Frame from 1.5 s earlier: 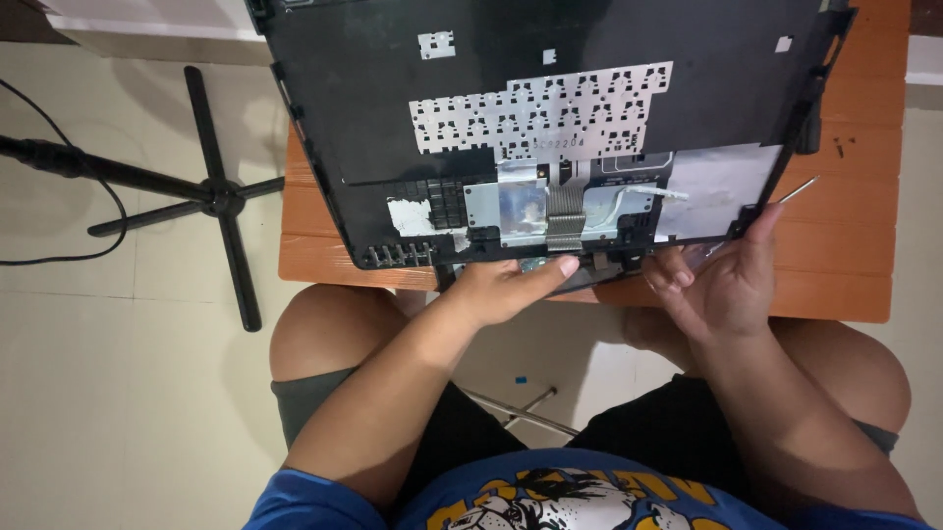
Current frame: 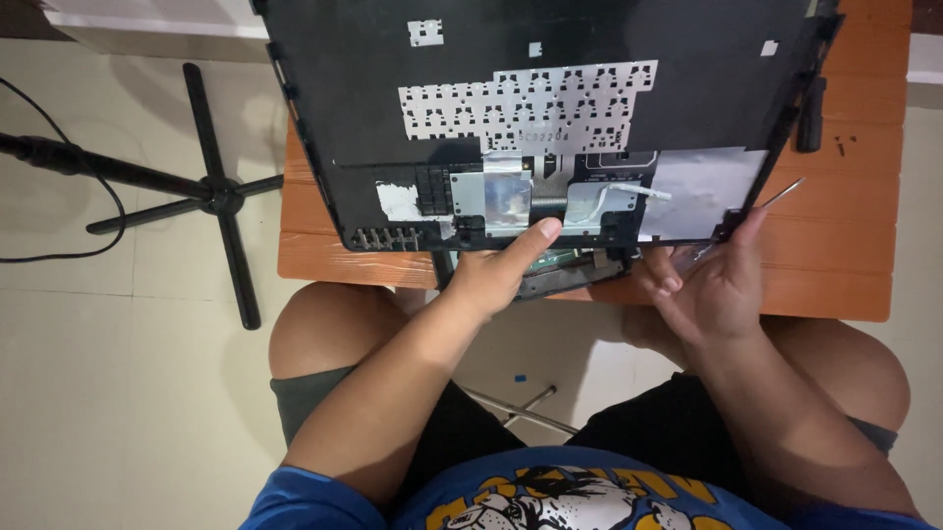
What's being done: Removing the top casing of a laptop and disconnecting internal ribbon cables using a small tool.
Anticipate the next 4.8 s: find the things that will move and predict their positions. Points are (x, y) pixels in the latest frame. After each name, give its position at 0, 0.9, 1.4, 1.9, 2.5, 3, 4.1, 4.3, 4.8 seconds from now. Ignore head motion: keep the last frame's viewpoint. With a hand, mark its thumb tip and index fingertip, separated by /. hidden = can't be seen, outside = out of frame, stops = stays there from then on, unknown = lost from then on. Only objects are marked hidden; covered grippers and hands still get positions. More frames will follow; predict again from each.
black laptop top casing: (530, 96) (534, 99) (538, 107) (509, 114) (498, 113) (513, 148) (514, 182) (525, 175) (531, 167)
small thin screwdriver: (754, 215) (752, 211) (762, 212) (885, 176) (839, 210) (798, 241) (841, 254) (844, 251) (830, 253)
left hand: (542, 233)/(548, 213) (543, 232)/(542, 213) (555, 233)/(552, 217) (569, 247)/(559, 235) (557, 242)/(548, 223) (578, 255)/(575, 232) (541, 227)/(540, 218) (587, 238)/(586, 228) (599, 246)/(598, 239)
right hand: (764, 216)/(685, 177) (768, 211)/(682, 182) (770, 201)/(698, 183) (855, 181)/(845, 193) (833, 210)/(822, 197) (773, 217)/(799, 163) (810, 233)/(801, 179) (810, 229)/(799, 179) (795, 230)/(777, 186)

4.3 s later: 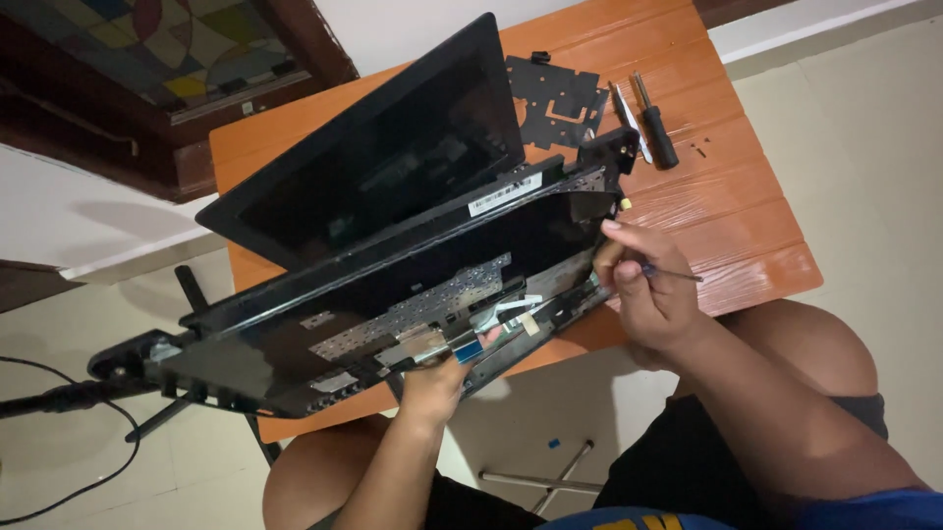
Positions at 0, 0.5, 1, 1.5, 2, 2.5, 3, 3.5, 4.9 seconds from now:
black laptop top casing: (401, 302) (396, 299) (393, 297) (393, 297) (393, 297) (406, 293) (409, 289) (409, 289) (418, 278)
small thin screwdriver: (662, 271) (653, 277) (647, 286) (648, 286) (653, 287) (656, 283) (661, 277) (664, 277) (665, 253)
left hand: (490, 321)/(485, 312) (490, 330)/(487, 324) (490, 332)/(490, 328) (490, 336)/(487, 330) (491, 338)/(486, 330) (484, 343)/(482, 331) (484, 345)/(484, 341) (487, 345)/(489, 345) (488, 337)/(486, 329)
right hand: (627, 264)/(603, 226) (617, 268)/(590, 237) (610, 270)/(583, 244) (612, 273)/(585, 248) (613, 275)/(585, 252) (619, 272)/(592, 242) (624, 268)/(596, 236) (626, 268)/(598, 235) (631, 253)/(602, 213)

